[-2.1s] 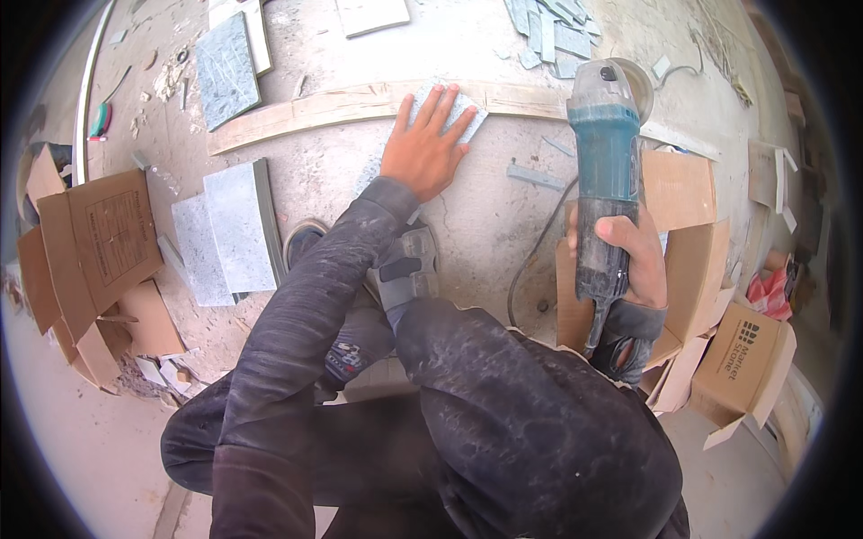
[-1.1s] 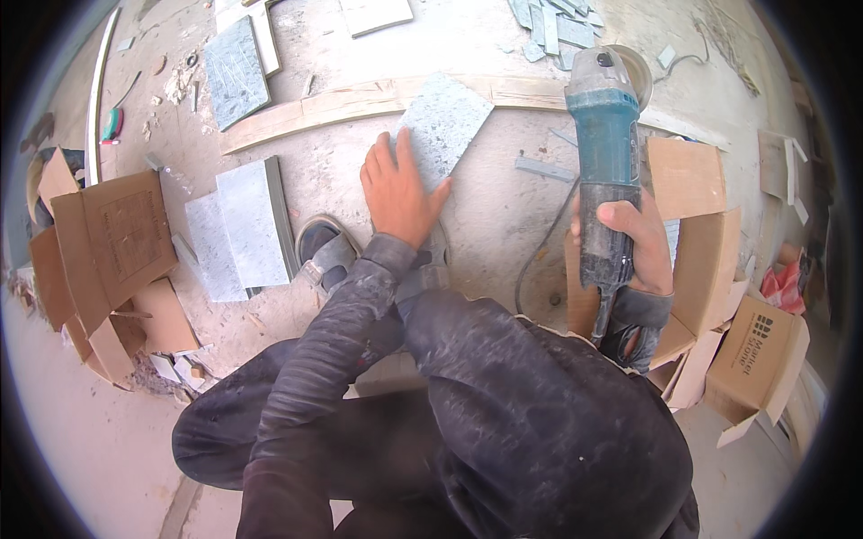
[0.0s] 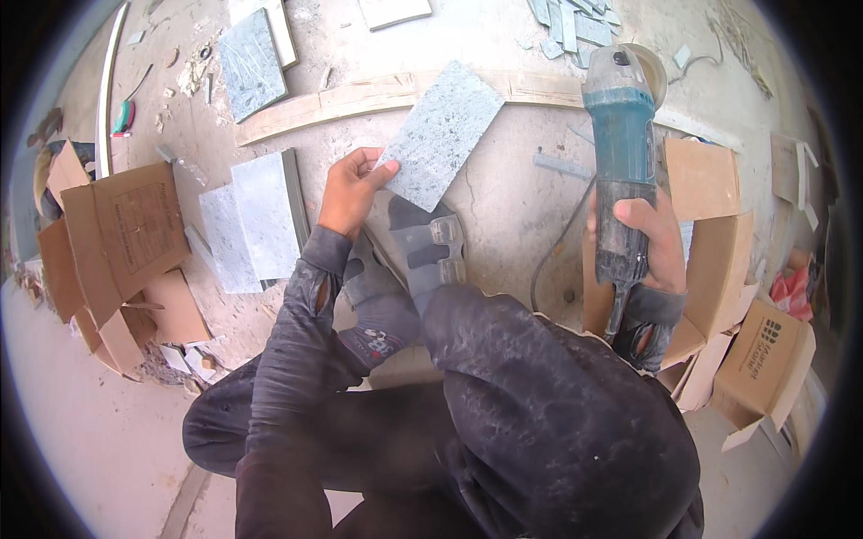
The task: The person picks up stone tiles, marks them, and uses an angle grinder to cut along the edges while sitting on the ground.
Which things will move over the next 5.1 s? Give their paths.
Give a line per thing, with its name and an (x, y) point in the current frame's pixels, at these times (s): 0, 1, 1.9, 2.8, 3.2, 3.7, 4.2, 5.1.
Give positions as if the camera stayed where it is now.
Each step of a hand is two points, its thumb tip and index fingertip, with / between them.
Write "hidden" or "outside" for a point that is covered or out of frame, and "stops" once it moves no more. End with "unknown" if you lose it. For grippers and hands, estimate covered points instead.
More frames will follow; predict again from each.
speckled blue-grey stone tile: (440, 136) (433, 119) (440, 139) stops
left hand: (394, 164)/(393, 158) (445, 180)/(422, 141) (410, 175)/(407, 174) (405, 207)/(402, 174) (440, 210)/(392, 163) (499, 163)/(472, 107) (465, 125)/(421, 77) (472, 150)/(467, 97)

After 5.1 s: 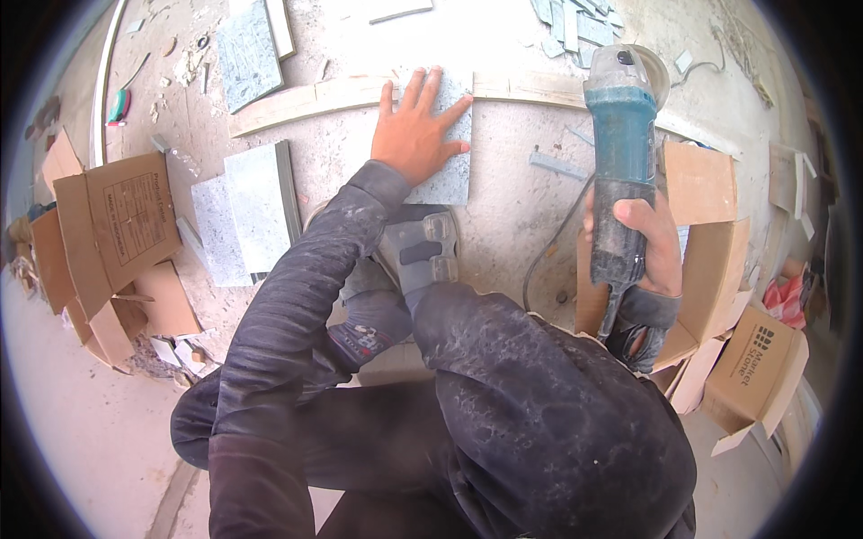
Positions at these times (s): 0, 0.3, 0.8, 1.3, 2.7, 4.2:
speckled blue-grey stone tile: (434, 136) (439, 136) (437, 135) (439, 133) (453, 155) (453, 161)
left hand: (469, 147)/(466, 94) (401, 192)/(375, 142) (402, 204)/(397, 185) (447, 180)/(399, 139) (471, 191)/(451, 130) (424, 218)/(409, 146)

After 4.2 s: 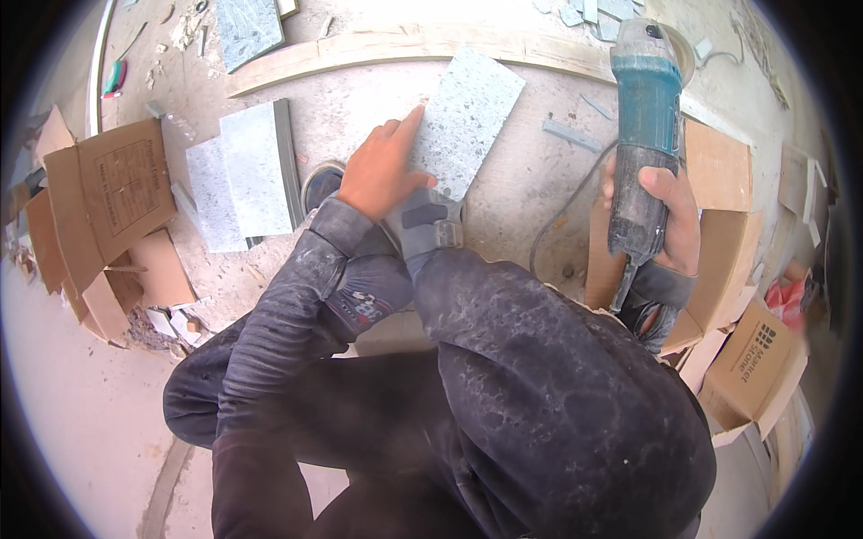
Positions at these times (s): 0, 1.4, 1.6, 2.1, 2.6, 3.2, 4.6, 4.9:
teal angle grinder: (647, 135) (648, 131) (643, 130) (640, 127) (651, 123) (611, 100) (370, 77) (370, 70)
speckled blue-grey stone tile: (461, 123) (459, 123) (459, 123) (459, 122) (429, 22) (424, 27) (414, 24) (421, 25)
left hand: (429, 181)/(415, 105) (426, 145)/(412, 121) (416, 170)/(402, 141) (429, 150)/(413, 134) (404, 45)/(406, 53) (409, 69)/(407, 78) (360, 94)/(375, 90) (360, 89)/(375, 84)
right hand: (646, 170)/(619, 160) (648, 169)/(615, 162) (644, 166)/(613, 161) (640, 168)/(617, 152) (644, 169)/(626, 146) (605, 151)/(591, 129) (350, 131)/(395, 105) (343, 120)/(388, 99)

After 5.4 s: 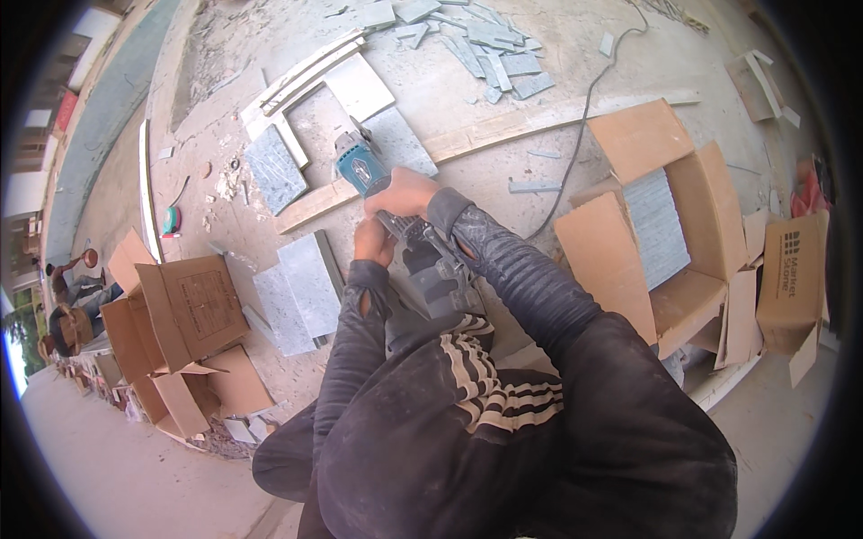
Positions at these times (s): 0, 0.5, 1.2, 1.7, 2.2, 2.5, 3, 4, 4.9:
teal angle grinder: (369, 178) (375, 190) (396, 195) (378, 160) (409, 187) (391, 154) (357, 166) (405, 197) (516, 212)
speckled blue-grey stone tile: (398, 147) (390, 149) (391, 146) (393, 140) (393, 145) (396, 137) (393, 141) (395, 144) (308, 164)
left hand: (377, 209)/(383, 200) (380, 215)/(386, 206) (375, 209)/(387, 202) (377, 204)/(386, 203) (378, 200)/(387, 200) (377, 201)/(386, 202) (373, 213)/(381, 211) (376, 209)/(383, 206) (315, 205)/(321, 204)
right hand: (368, 214)/(385, 204) (374, 227)/(391, 213) (397, 238)/(413, 218) (377, 194)/(393, 189) (411, 229)/(425, 209) (385, 194)/(403, 180) (364, 203)/(382, 182) (423, 240)/(434, 210) (528, 268)/(523, 236)

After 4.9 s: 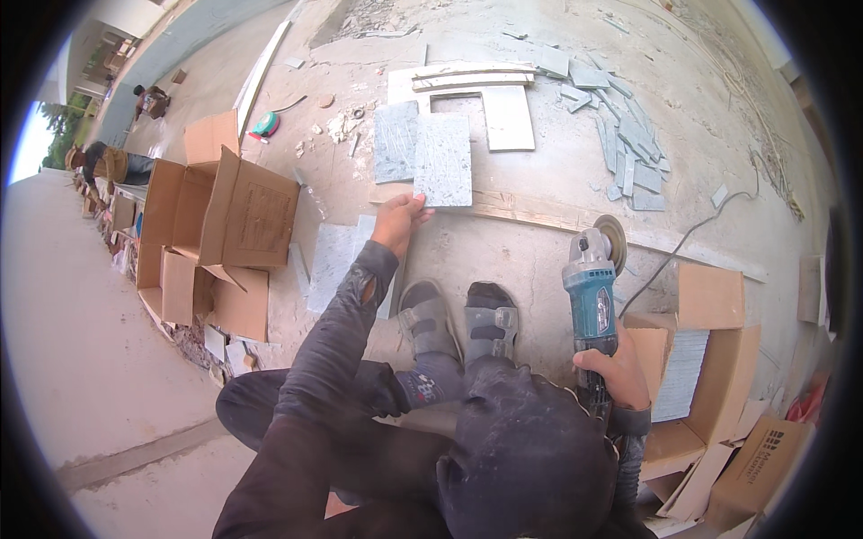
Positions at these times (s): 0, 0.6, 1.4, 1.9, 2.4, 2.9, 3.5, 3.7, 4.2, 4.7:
teal angle grinder: (593, 307) (605, 285) (599, 265) (595, 270) (604, 277) (623, 277) (623, 268) stops
speckled blue-grey stone tile: (442, 160) (408, 130) (393, 144) stops
smooth blue-grey stone tile: (374, 263) (374, 263) (374, 263) (379, 260) (362, 245) (484, 218) (502, 215) (502, 215) (504, 219) (495, 208)
left hand: (420, 196)/(424, 198) (389, 168)/(380, 173) (375, 277)/(342, 268) (403, 303)/(351, 274) (347, 270)/(381, 256) (438, 236)/(494, 233) (472, 257)/(479, 258) (475, 259)/(477, 258) (468, 252)/(476, 263) (488, 248)/(475, 239)
right hand: (580, 358)/(586, 329) (592, 338)/(597, 316) (597, 307)/(595, 287) (588, 308)/(589, 297) (595, 309)/(595, 297) (612, 308)/(614, 294) (612, 301)/(616, 288) stops

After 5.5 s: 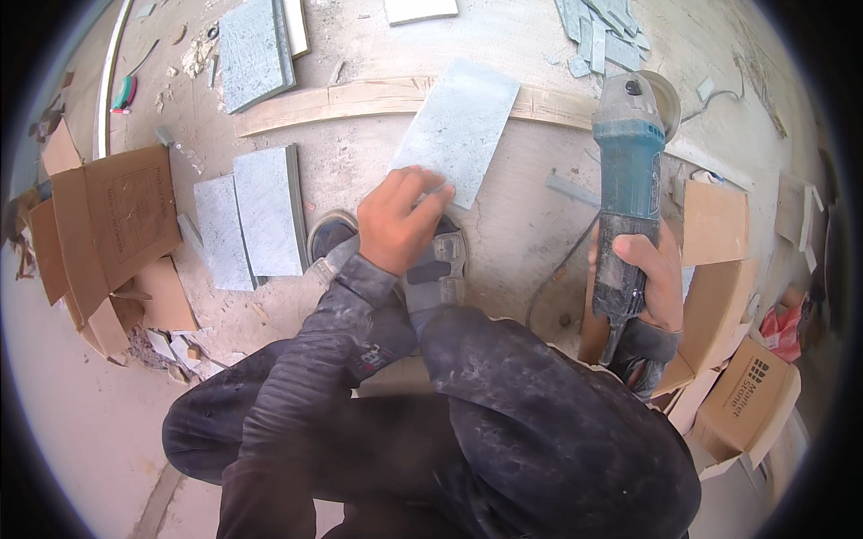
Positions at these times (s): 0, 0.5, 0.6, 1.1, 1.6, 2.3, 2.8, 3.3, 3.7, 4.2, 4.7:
teal angle grinder: (628, 191) (631, 195) (633, 197) (631, 195) (629, 192) (619, 181) (566, 161) (378, 128) (377, 135) (372, 141) (367, 115)
smooth blue-grey stone tile: (454, 133) (456, 133) (457, 133) (455, 132) (409, 83) (430, 76) stops
left hand: (436, 201)/(447, 189) (432, 203)/(405, 164) (435, 201)/(395, 163) (431, 201)/(385, 156) (415, 153)/(402, 144) (449, 122)/(440, 116) (405, 132)/(412, 134) (383, 150)/(395, 138) (374, 155)/(388, 144) (368, 149)/(382, 140) (372, 141)/(388, 133)
right hand: (621, 241)/(612, 215) (624, 244)/(614, 216) (623, 244)/(614, 216) (624, 241)/(614, 219) (622, 238)/(612, 214) (611, 235)/(604, 202) (553, 220)/(550, 186) (373, 194)/(414, 158) (365, 201)/(409, 165) (359, 207)/(402, 172) (350, 174)/(395, 144)

